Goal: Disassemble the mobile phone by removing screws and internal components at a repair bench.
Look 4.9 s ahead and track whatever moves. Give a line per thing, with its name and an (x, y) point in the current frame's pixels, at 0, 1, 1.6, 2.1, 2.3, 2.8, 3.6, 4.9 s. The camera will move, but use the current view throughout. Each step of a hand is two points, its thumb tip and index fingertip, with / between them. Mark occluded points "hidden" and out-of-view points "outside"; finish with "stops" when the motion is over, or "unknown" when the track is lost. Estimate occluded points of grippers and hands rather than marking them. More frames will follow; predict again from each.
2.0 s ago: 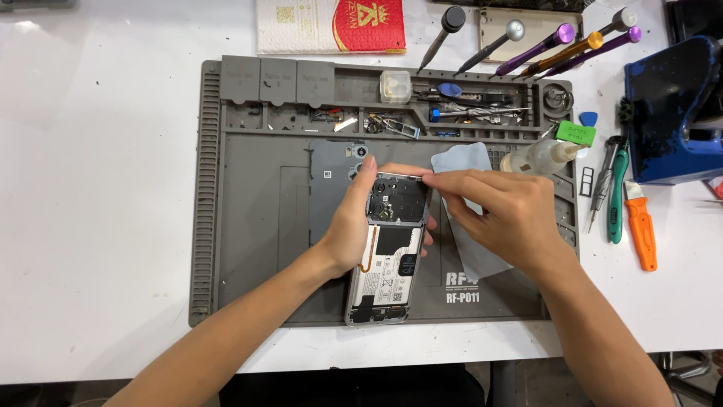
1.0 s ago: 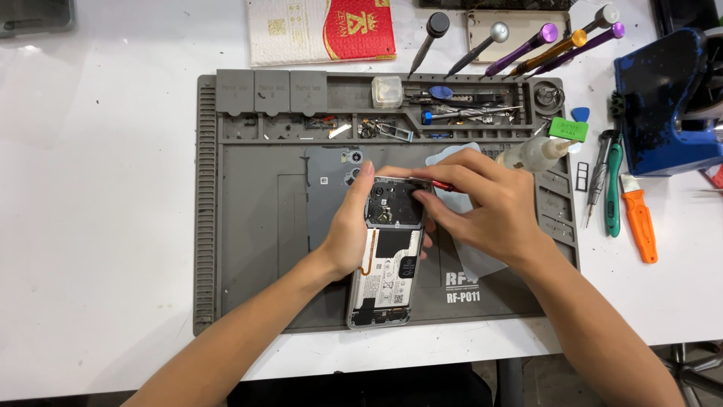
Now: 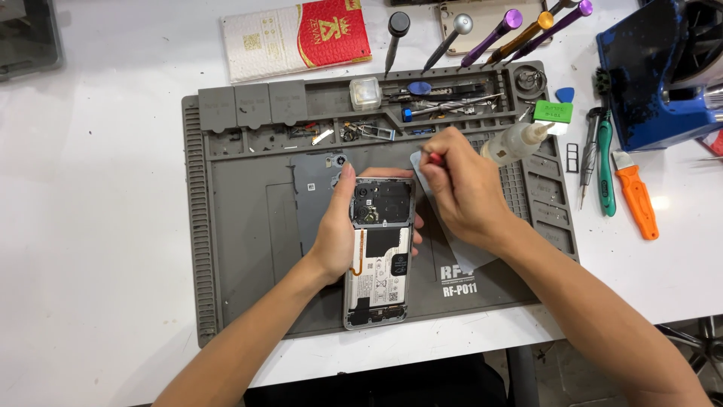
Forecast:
small red-handled precision tool: (436, 159) (403, 171) (442, 138) hidden hidden hidden hidden hidden
right hand: (428, 157)/(426, 166) (394, 167)/(400, 166) (416, 136)/(421, 128) (426, 177)/(409, 182) (427, 177)/(412, 187) (423, 174)/(408, 183) (416, 172)/(399, 184) (423, 177)/(409, 185)

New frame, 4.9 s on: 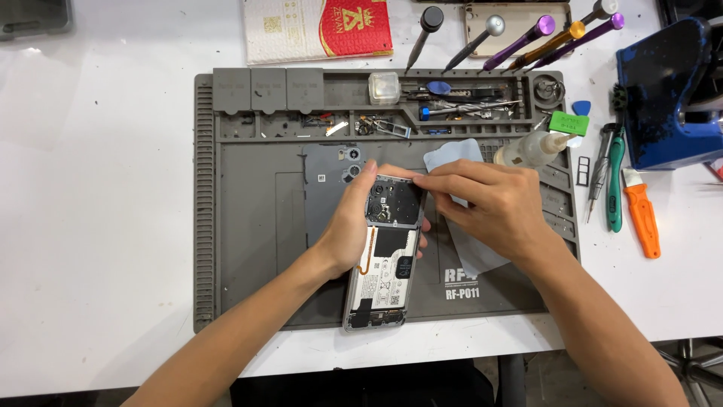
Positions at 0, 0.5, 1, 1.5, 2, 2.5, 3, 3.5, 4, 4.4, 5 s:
small red-handled precision tool: hidden hidden hidden hidden (460, 182) (446, 175) (466, 164) (450, 161) (459, 175) (454, 195) hidden
left hand: (371, 166)/(426, 182) (371, 166)/(428, 184) (374, 166)/(431, 184) (373, 166)/(429, 182) (371, 161)/(426, 179) (376, 161)/(423, 195) (370, 161)/(421, 205) (359, 159)/(424, 211) (354, 158)/(428, 207) (353, 163)/(428, 203) (360, 171)/(430, 190)
right hand: (439, 178)/(424, 184) (439, 179)/(423, 187) (436, 181)/(420, 185) (435, 179)/(420, 186) (416, 186)/(416, 165) (414, 187)/(418, 188) (428, 170)/(422, 158) (425, 158)/(420, 170) (431, 195)/(424, 177) (432, 204)/(439, 212) (431, 174)/(414, 165)

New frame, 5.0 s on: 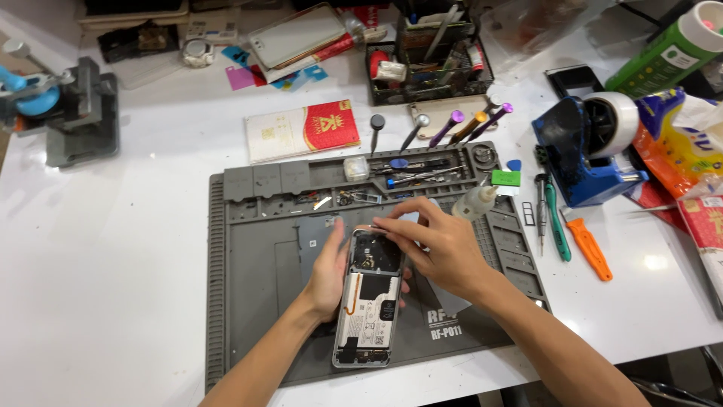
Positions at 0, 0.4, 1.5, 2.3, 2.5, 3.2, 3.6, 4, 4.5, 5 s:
left hand: (339, 231)/(396, 240) (354, 230)/(393, 235) (358, 231)/(395, 243) (366, 235)/(404, 248) (363, 235)/(403, 246) (366, 236)/(404, 241) (366, 234)/(403, 241) (368, 232)/(408, 243) (366, 235)/(408, 243) (356, 224)/(403, 215)
right hand: (394, 228)/(379, 222) (385, 236)/(379, 234) stops

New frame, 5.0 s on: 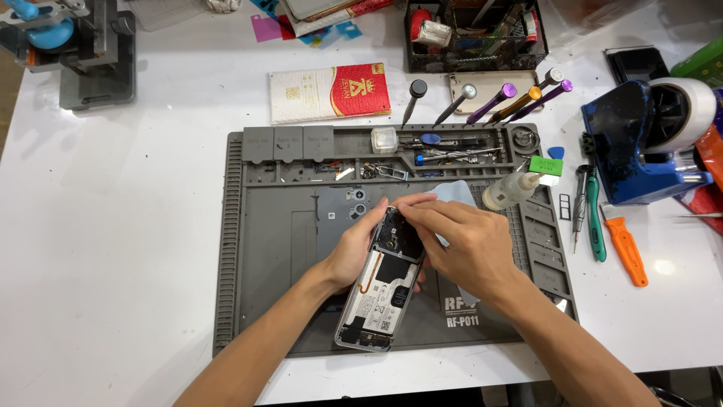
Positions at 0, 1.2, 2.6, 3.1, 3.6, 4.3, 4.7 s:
left hand: (381, 200)/(432, 195) (387, 201)/(434, 200) (386, 204)/(433, 208) (394, 204)/(438, 227) (390, 204)/(436, 241) (387, 197)/(437, 215) (367, 192)/(432, 208)
right hand: (417, 217)/(402, 214) (416, 217)/(403, 214) (418, 214)/(404, 212) (418, 213)/(404, 216) (418, 208)/(407, 219) (425, 197)/(412, 197) (407, 213)/(405, 213)

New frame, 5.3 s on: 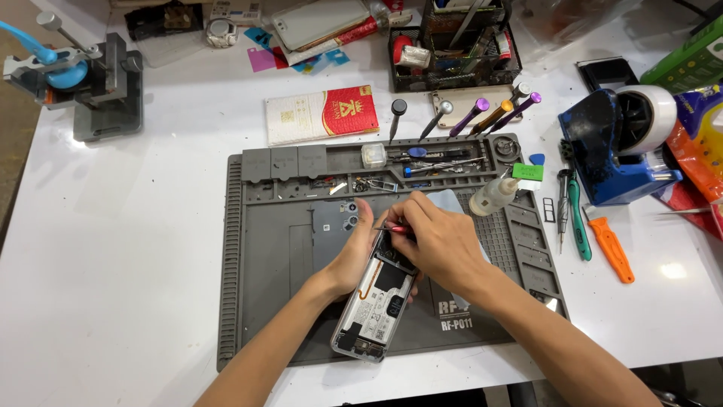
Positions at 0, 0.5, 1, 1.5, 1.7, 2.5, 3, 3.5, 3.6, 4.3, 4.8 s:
opened smartphone with exposed battery: (376, 295) (373, 286) (372, 287) (371, 285) (368, 284) (283, 242) (307, 248) (339, 259) (346, 258) (366, 242) (355, 241)
small red-handled precision tool: (399, 228) (444, 226) (480, 222) (518, 218) (527, 193) (401, 247) (364, 233) (390, 234) (395, 234) (435, 237) (421, 257)
left hand: (352, 209)/(419, 230) (347, 200)/(421, 219) (349, 201)/(412, 226) (347, 204)/(404, 234) (337, 204)/(397, 229) (209, 178)/(307, 195) (254, 190)/(315, 196) (285, 193)/(350, 199) (296, 191)/(358, 197) (320, 192)/(369, 181) (302, 199)/(360, 181)
right hand: (393, 226)/(399, 222) (419, 225)/(428, 233) (684, 207)/(680, 216) (468, 237)/(473, 230) (462, 200)/(460, 190) (386, 248)/(374, 237) (365, 234)/(365, 227) (431, 203)/(443, 206) (424, 217)/(427, 204) (413, 238)/(411, 205) (406, 249)/(392, 234)

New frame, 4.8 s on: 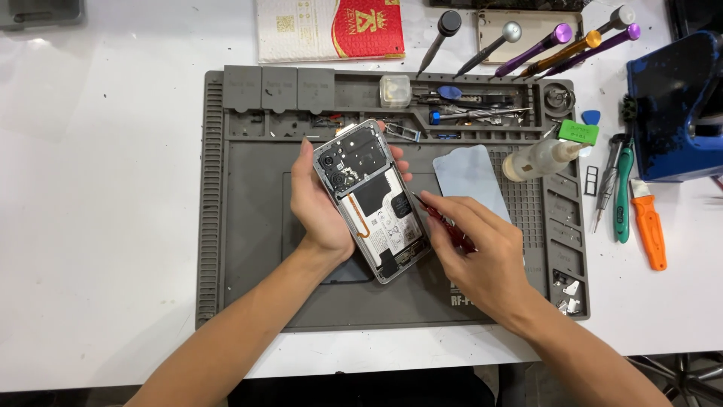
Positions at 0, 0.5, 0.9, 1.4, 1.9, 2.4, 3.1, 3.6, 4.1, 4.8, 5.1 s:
opened smartphone with exposed battery: (372, 201) (372, 207) (376, 204) (376, 206) (378, 206) (379, 207) (374, 199) (383, 205) (390, 209) (380, 201) (374, 200)
small red-handled precision tool: (450, 228) (450, 210) (450, 195) (451, 176) (459, 188) (483, 247) hidden hidden hidden hidden hidden
left hand: (308, 142)/(383, 123) (311, 138)/(387, 132) (311, 136)/(387, 130) (313, 139)/(386, 124) (314, 140)/(390, 128) (315, 141)/(391, 129) (312, 141)/(372, 124) (323, 133)/(369, 116) (330, 138)/(378, 121) (317, 142)/(383, 125) (312, 142)/(376, 129)
right hand: (431, 216)/(417, 196) (436, 239)/(416, 206) (454, 215)/(417, 195) (457, 169)/(448, 163) (436, 174)/(431, 175) (416, 194)/(406, 170) (403, 182)/(394, 182) (406, 160)/(409, 193) (413, 155)/(412, 186) (456, 205)/(438, 155) (418, 211)/(408, 195)

